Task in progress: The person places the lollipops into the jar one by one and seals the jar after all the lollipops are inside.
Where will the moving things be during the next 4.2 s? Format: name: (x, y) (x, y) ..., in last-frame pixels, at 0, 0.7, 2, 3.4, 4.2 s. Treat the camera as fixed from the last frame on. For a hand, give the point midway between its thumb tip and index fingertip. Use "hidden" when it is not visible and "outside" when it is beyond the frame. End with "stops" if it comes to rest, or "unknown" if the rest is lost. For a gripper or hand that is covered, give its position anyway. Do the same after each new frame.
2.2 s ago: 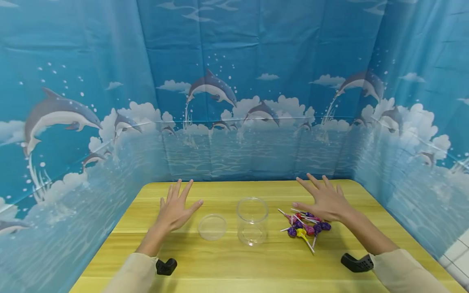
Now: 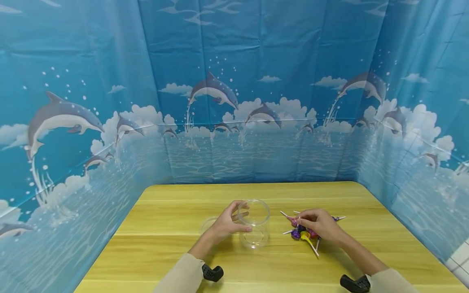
purple lollipop: (296, 234) (295, 220) (255, 200) (252, 230) (252, 230)
right hand: (303, 220) (305, 205) (269, 188) (259, 198) (281, 194)

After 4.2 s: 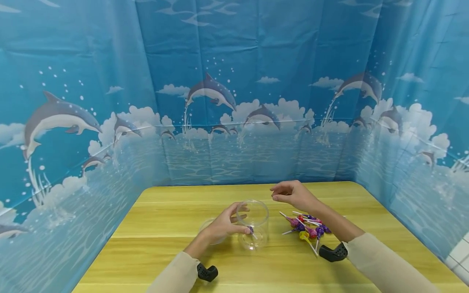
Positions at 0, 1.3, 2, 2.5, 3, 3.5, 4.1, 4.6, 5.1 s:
purple lollipop: (331, 220) (331, 220) (331, 220) (327, 217) (328, 214) (327, 209) (316, 203) (303, 197) (288, 196)
right hand: (280, 194) (341, 206) (350, 216) (348, 218) (350, 217) (350, 211) (338, 203) (324, 197) (309, 195)

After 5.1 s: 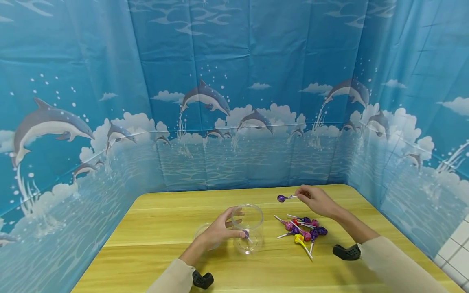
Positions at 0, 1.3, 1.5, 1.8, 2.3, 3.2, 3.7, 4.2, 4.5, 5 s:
purple lollipop: (282, 199) (244, 214) (242, 218) (240, 221) (248, 222) (250, 232) stops
right hand: (303, 197) (262, 206) (258, 209) (254, 212) (252, 213) (261, 206) (273, 205) (289, 209) (299, 213) (308, 219)

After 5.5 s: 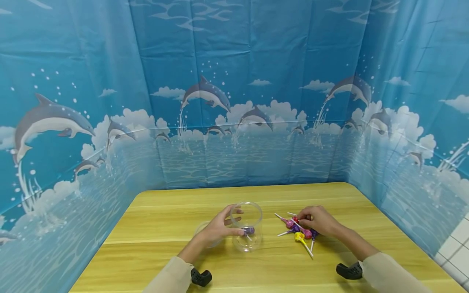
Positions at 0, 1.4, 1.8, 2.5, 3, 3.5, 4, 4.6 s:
pink lollipop: hidden (304, 215) (295, 210) (283, 206) (266, 202) (253, 209) (252, 221) (251, 229)
right hand: (305, 220) (308, 202) (303, 198) (293, 192) (278, 188) (263, 195) (257, 208) (256, 215)

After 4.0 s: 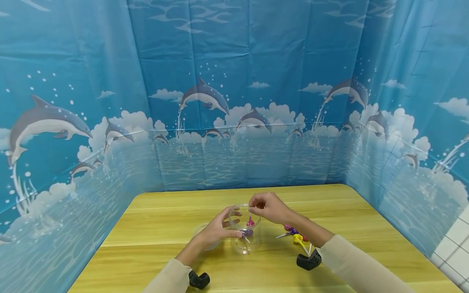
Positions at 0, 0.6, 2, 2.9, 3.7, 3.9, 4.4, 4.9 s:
pink lollipop: (251, 223) (249, 231) (247, 239) stops
right hand: (256, 210) (255, 217) (279, 209) (305, 222) (306, 227) (306, 226) (306, 227) (309, 220)

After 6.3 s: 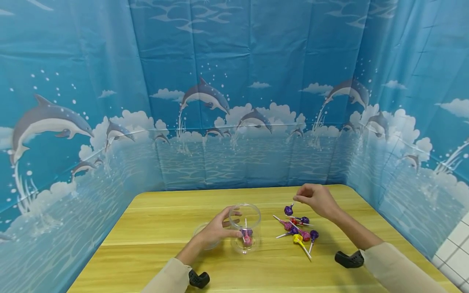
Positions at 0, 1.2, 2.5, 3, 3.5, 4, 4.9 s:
purple lollipop: (289, 210) (262, 202) (234, 225) (234, 227) (236, 238) stops
right hand: (303, 198) (281, 191) (243, 215) (239, 220) (240, 219) (248, 211) (278, 207)

